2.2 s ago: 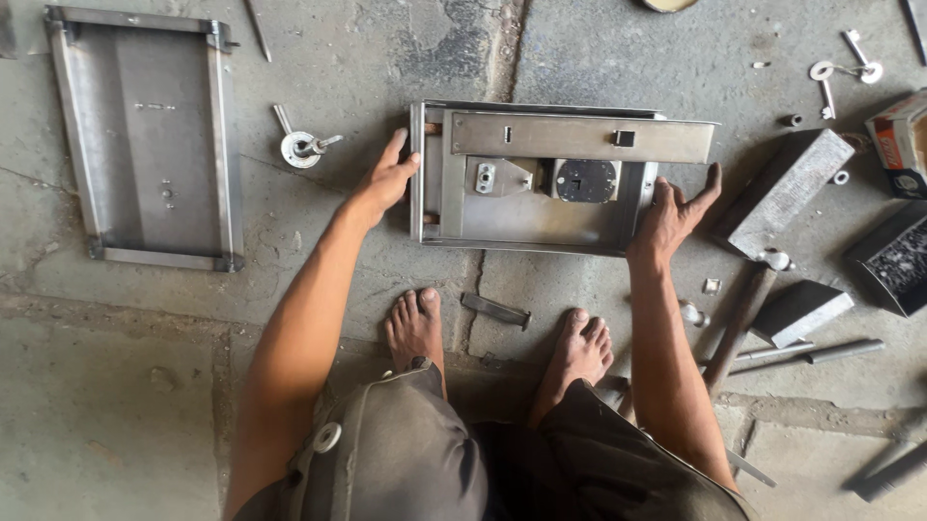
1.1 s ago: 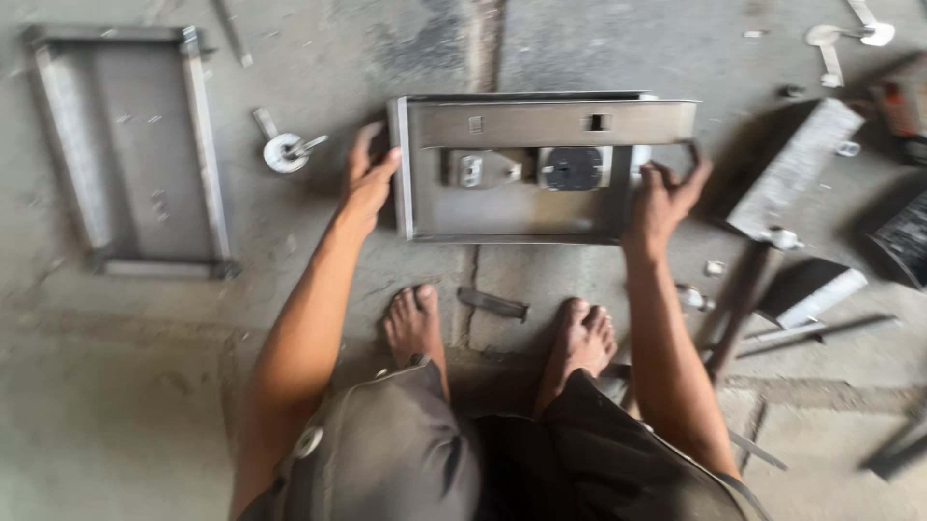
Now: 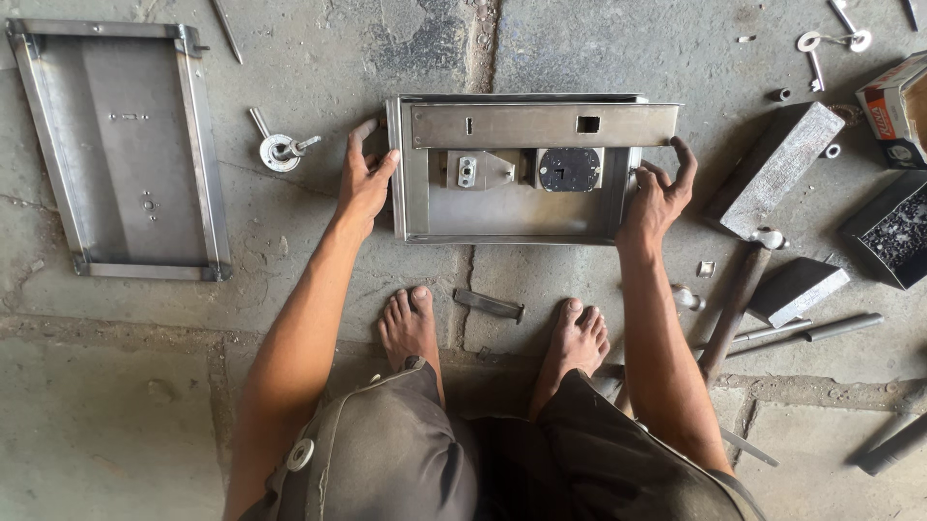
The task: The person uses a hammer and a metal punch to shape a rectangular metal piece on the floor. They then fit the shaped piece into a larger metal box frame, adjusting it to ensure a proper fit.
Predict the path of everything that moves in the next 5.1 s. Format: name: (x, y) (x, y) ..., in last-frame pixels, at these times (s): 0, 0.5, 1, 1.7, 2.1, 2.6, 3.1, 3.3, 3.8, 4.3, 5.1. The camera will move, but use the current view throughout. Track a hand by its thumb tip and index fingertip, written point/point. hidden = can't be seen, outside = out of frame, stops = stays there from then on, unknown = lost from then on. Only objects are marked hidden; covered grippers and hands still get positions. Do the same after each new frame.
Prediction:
steel box frame with lock and sliding bolt plate: (517, 171) (521, 168) (520, 164) (519, 167) (521, 166) (520, 168) (524, 163) (562, 138) (647, 107) (609, 112) (508, 162)
left hand: (397, 153)/(373, 122) (400, 151)/(387, 122) (397, 149)/(373, 118) (398, 151)/(370, 119) (397, 151)/(380, 125) (395, 152)/(379, 126) (398, 175)/(400, 180) (418, 161)/(429, 150) (459, 121)/(522, 128) (401, 119)/(465, 106) (388, 139)/(381, 117)
right hand: (643, 175)/(678, 137) (646, 173)/(701, 137) (643, 174)/(689, 135) (644, 177)/(681, 136) (644, 173)/(701, 139) (646, 173)/(704, 145) (661, 168)/(695, 147) (753, 135)/(722, 131) (879, 80)/(811, 72) (873, 96)/(823, 81) (707, 134)/(730, 111)

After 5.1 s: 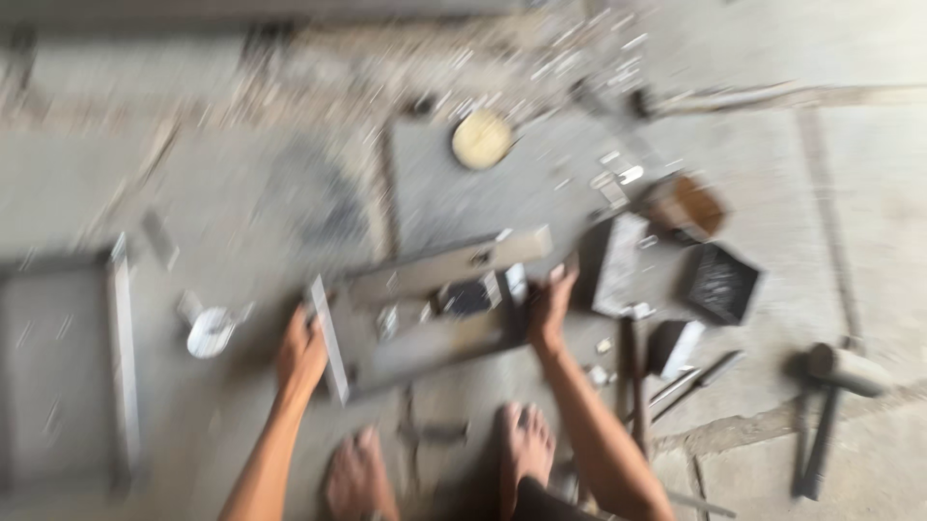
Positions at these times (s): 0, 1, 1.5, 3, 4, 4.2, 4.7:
steel box frame with lock and sliding bolt plate: (427, 316) (425, 309) (425, 308) (420, 303) (421, 295) (424, 301) (428, 303)
left hand: (320, 317)/(311, 300) (322, 301)/(317, 285) (322, 304)/(303, 289) (312, 302)/(297, 289) (308, 298)/(288, 283) (313, 300)/(298, 286) (319, 307)/(291, 293)
right hand: (561, 269)/(571, 253) (543, 268)/(548, 254) (543, 262)/(552, 248) (535, 258)/(547, 242) (524, 263)/(531, 249) (530, 265)/(540, 250) (532, 271)/(535, 258)

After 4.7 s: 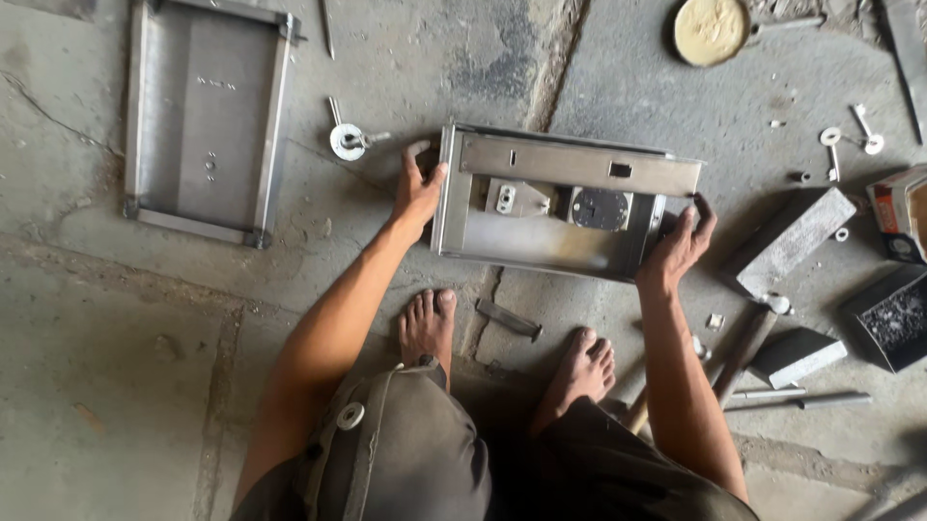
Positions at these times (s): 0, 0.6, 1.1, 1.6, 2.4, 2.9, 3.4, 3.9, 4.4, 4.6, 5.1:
steel box frame with lock and sliding bolt plate: (553, 203) (546, 204) (550, 207) (548, 206) (535, 208) (544, 203) (550, 208) stops
left hand: (444, 165)/(421, 142) (438, 171)/(422, 146) (487, 205)/(480, 192) (462, 185)/(450, 163) (425, 176)/(413, 163) (433, 199)/(418, 201) (442, 172)/(430, 155) (439, 177)/(419, 154) (521, 226)/(492, 192) (528, 215)/(495, 218) (522, 212)/(488, 226)
right hand: (688, 210)/(698, 196) (685, 210)/(705, 197) (686, 210)/(693, 195) (678, 210)/(695, 196) (675, 210)/(702, 200) (681, 209)/(708, 200) (684, 215)/(711, 206) (676, 215)/(699, 199) (708, 215)/(723, 194) (703, 217)/(722, 195) (697, 221)/(715, 197)

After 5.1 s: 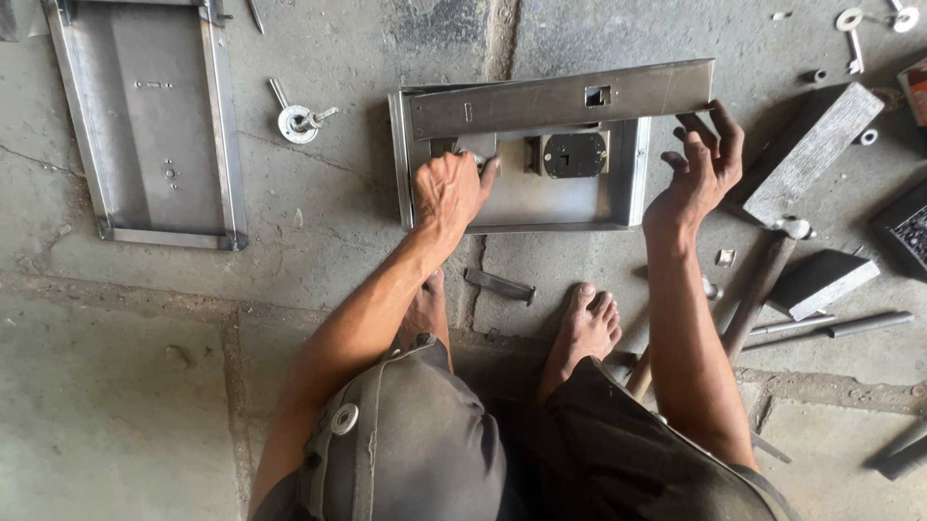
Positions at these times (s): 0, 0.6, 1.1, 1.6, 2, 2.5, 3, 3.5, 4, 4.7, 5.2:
steel box frame with lock and sliding bolt plate: (521, 153) (517, 155) (524, 155) (526, 156) (532, 158) (526, 159) (528, 161) (519, 159) (505, 159) stops
ball-peen hammer with light wooden handle: (643, 375) (643, 375) (643, 375) (643, 375) (643, 375) (643, 375) (643, 375) (643, 375) (647, 336) (452, 257) (435, 257)
left hand: (497, 159)/(463, 182) (492, 151)/(463, 180) (491, 152)/(459, 183) (402, 138)/(393, 122) (410, 144)/(381, 122) (406, 142)/(392, 127) (407, 143)/(378, 124) (398, 143)/(374, 125) stops
right hand: (694, 138)/(715, 104) (695, 139)/(724, 109) (688, 145)/(715, 124) (669, 142)/(706, 115) (678, 146)/(712, 117) (656, 147)/(705, 122) (655, 155)/(689, 118) (674, 219)/(707, 198) (655, 311)/(677, 284) (489, 244)/(472, 215) (472, 231)/(448, 210)

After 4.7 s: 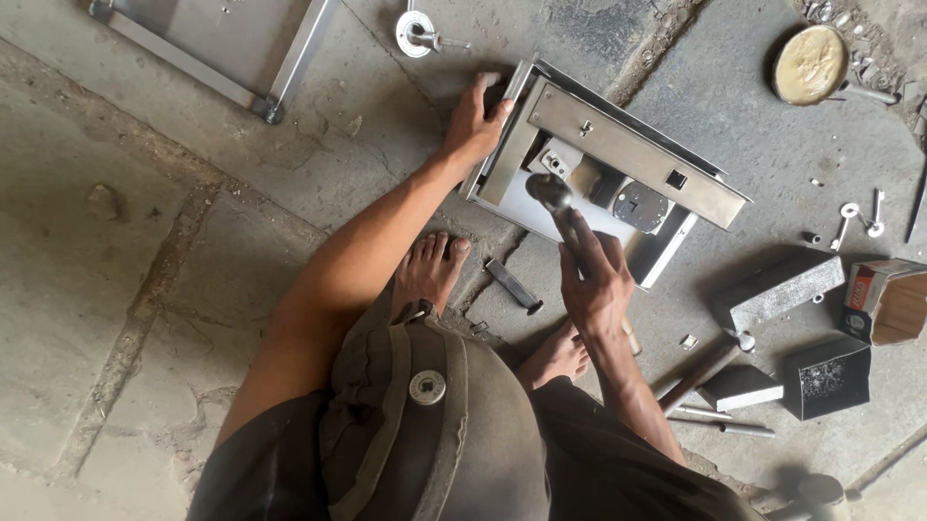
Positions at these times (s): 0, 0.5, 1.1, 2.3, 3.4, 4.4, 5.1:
steel box frame with lock and sliding bolt plate: (597, 174) (596, 177) (595, 176) (612, 196) (601, 199) stops
ball-peen hammer with light wooden handle: (582, 249) (578, 242) (576, 239) (759, 357) stops
left hand: (509, 102)/(493, 74) (512, 105)/(494, 71) (507, 107)/(492, 72) (518, 186)/(521, 92) (508, 133)/(496, 93) (509, 130)/(498, 91) (512, 128)/(505, 86)
right hand: (567, 249)/(579, 217) (560, 230)/(561, 200) (558, 230)/(561, 200) (709, 252)/(743, 255) (706, 250)/(730, 242) (686, 251)/(720, 240) (682, 257)/(726, 246)

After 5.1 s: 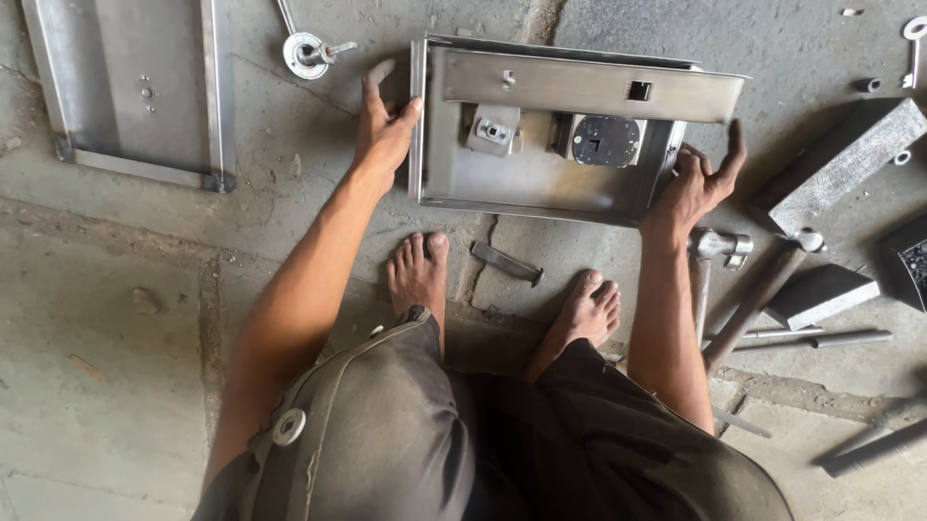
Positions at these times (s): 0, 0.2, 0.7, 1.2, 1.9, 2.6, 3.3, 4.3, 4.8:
steel box frame with lock and sliding bolt plate: (550, 133) (548, 136) (545, 139) (546, 138) (541, 138) (540, 134) (541, 133) (538, 138) (512, 140)
left hand: (420, 107)/(394, 67) (418, 108)/(392, 71) (419, 110)/(411, 82) (417, 112)/(399, 73) (415, 111)/(396, 72) (413, 110)/(386, 67) (412, 106)/(390, 66) (411, 108)/(378, 62) (429, 144)/(357, 59)
right hand: (683, 161)/(736, 124) (681, 159)/(732, 121) (678, 160)/(748, 134) (675, 160)/(741, 132) (670, 159)/(737, 120) (676, 161)/(728, 123) (675, 156)/(739, 123) (669, 161)/(713, 122) (660, 134)/(708, 103)

